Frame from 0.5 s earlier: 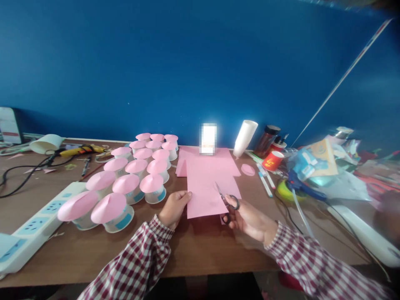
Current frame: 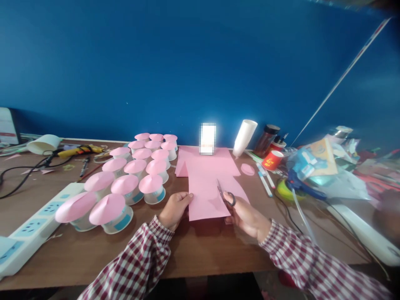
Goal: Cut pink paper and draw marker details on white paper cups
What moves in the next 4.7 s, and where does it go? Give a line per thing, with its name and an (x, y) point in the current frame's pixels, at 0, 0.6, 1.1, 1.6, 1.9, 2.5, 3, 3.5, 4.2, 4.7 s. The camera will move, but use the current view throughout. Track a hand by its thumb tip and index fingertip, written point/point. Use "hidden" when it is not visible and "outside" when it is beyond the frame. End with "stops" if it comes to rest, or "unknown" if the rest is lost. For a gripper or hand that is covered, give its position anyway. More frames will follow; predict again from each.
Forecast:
large pink paper sheet: (213, 196) (213, 196) (213, 197) (212, 198) (214, 202) (213, 205) (212, 202) (213, 203) stops
left hand: (199, 194)/(194, 203) (199, 194)/(193, 204) (199, 194)/(195, 202) (198, 194)/(195, 200) (201, 198)/(194, 206) (198, 189)/(196, 196) (195, 185)/(193, 191) unknown
right hand: (221, 191)/(215, 200) (220, 195)/(225, 206) (219, 192)/(219, 202) (220, 191)/(220, 201) (219, 188)/(218, 200) (219, 197)/(225, 205) (219, 197)/(225, 206) (219, 194)/(221, 207) (218, 190)/(222, 202) (217, 191)/(222, 200)

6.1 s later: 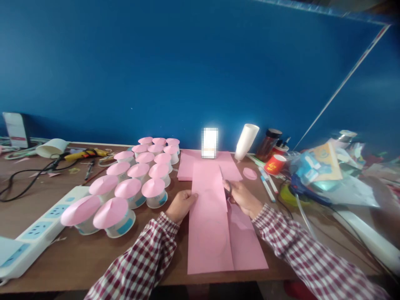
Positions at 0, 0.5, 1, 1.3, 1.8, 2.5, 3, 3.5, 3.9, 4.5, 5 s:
scissors: (226, 187) (241, 184) (249, 179) (243, 175) (245, 177) (243, 179) (247, 173) (242, 173) stops
large pink paper sheet: (209, 214) (205, 208) (203, 207) (208, 212) stops
pink paper strip: (245, 232) (245, 232) (245, 232) (245, 232) (245, 232) (245, 226) (224, 155) (221, 172) (220, 174) (220, 174) (219, 169)
left hand: (203, 194)/(199, 201) (196, 188)/(195, 193) (191, 186)/(187, 177) (188, 186)/(187, 175) (224, 234)/(222, 219) (229, 246)/(227, 248) (207, 142)/(206, 141) (195, 157)/(197, 163) (198, 170)/(197, 171) (211, 173)/(209, 176) (210, 173)/(210, 174)
right hand: (219, 182)/(227, 191) (237, 187)/(238, 185) (247, 182)/(247, 177) (242, 178)/(242, 172) (244, 180)/(243, 175) (242, 180)/(242, 176) (249, 173)/(247, 169) (241, 177)/(240, 173) stops

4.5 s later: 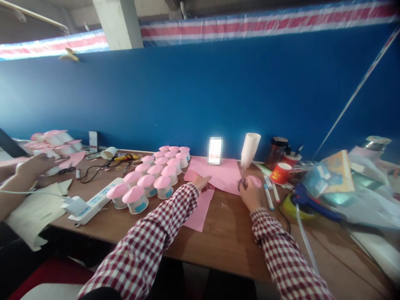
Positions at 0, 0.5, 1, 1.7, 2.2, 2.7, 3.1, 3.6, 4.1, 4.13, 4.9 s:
scissors: (243, 180) (244, 179) (243, 180) (225, 188) (228, 186) (228, 186) (228, 186) (229, 186) (230, 187) stops
pink paper strip: (219, 178) (219, 173) (205, 164) (205, 161) (212, 166) (212, 167) (211, 166) (211, 168) (211, 169) stops
left hand: (212, 177)/(210, 180) (212, 177)/(212, 178) (198, 170)/(199, 169) (199, 170)/(200, 169) (204, 174)/(206, 174) (206, 174)/(206, 175) (204, 175)/(206, 175) (206, 176)/(207, 177) (207, 177)/(208, 178) (207, 177)/(208, 178) (209, 179)/(211, 181)
right hand: (241, 182)/(241, 180) (241, 181)/(242, 179) (238, 178)/(241, 176) (220, 190)/(221, 188) (223, 188)/(223, 185) (224, 186)/(224, 186) (224, 186)/(225, 186) (224, 187)/(225, 186) (225, 186)/(227, 187) stops

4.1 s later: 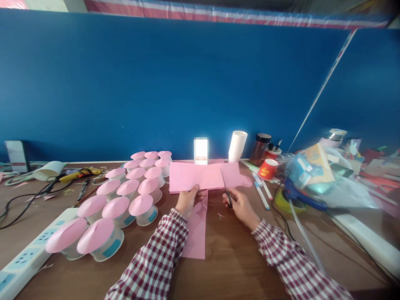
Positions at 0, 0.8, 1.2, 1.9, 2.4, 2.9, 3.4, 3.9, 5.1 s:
scissors: (226, 194) (229, 194) (230, 194) (237, 186) (242, 183) (240, 175) (224, 135) (216, 127) (239, 164)
pink paper strip: (202, 177) (200, 179) (200, 178) (205, 180) (212, 180) (211, 180) (217, 172) (217, 170) (209, 173)
left hand: (198, 186)/(200, 187) (200, 188)/(203, 190) (201, 188)/(204, 190) (205, 188)/(206, 191) (194, 183)/(195, 182) (196, 186)/(195, 185) (194, 180)/(204, 189) (203, 185)/(228, 211) (194, 182)/(193, 182)
right hand: (222, 195)/(222, 195) (223, 193)/(223, 192) (223, 192)/(223, 192) (229, 188)/(232, 183) (233, 186)/(237, 179) (230, 178)/(234, 172) (212, 143)/(218, 135) (204, 135)/(210, 127) (228, 169)/(232, 160)

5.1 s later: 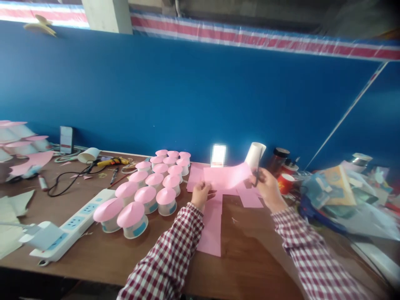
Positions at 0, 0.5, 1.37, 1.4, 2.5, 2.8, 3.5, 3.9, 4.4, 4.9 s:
scissors: (258, 173) (251, 187) (249, 190) (249, 190) (236, 198) (237, 197) stops
pink paper strip: (227, 178) (225, 183) (222, 181) (222, 181) (222, 174) (226, 177) (225, 179) (225, 180) (222, 181) (220, 183)
right hand: (247, 175)/(251, 168) (248, 193)/(247, 186) (247, 193)/(246, 189) (247, 193)/(246, 189) (231, 201)/(229, 200) (232, 199)/(230, 198) (234, 197)/(232, 199) stops

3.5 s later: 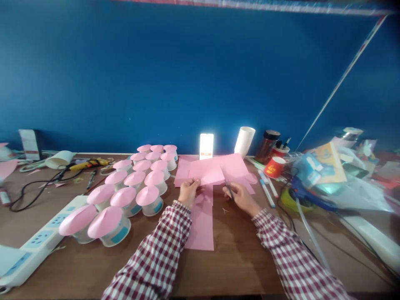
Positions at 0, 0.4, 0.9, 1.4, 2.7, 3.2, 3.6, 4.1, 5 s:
scissors: (228, 188) (228, 189) (228, 189) (229, 188) (250, 176) (241, 178) (240, 179) (237, 179) (232, 181)
large pink paper sheet: (202, 218) (202, 218) (202, 218) (202, 218) (202, 218) (200, 215) (200, 215) (200, 215) (210, 210)
pink paper strip: (213, 170) (213, 170) (211, 172) (208, 174) (208, 177) hidden hidden hidden hidden
left hand: (200, 180)/(200, 181) (202, 180)/(201, 182) (200, 180)/(200, 181) (203, 181)/(203, 182) (201, 181)/(200, 175) (191, 180)/(192, 177) (189, 180)/(191, 176) (188, 179)/(190, 175) (190, 178)/(187, 185)
right hand: (222, 188)/(222, 190) (223, 187)/(223, 191) (222, 188)/(223, 192) (222, 187)/(224, 191) (245, 171)/(243, 174) (235, 176)/(236, 176) (235, 176)/(235, 177) (231, 178)/(230, 176) (229, 178)/(226, 177)

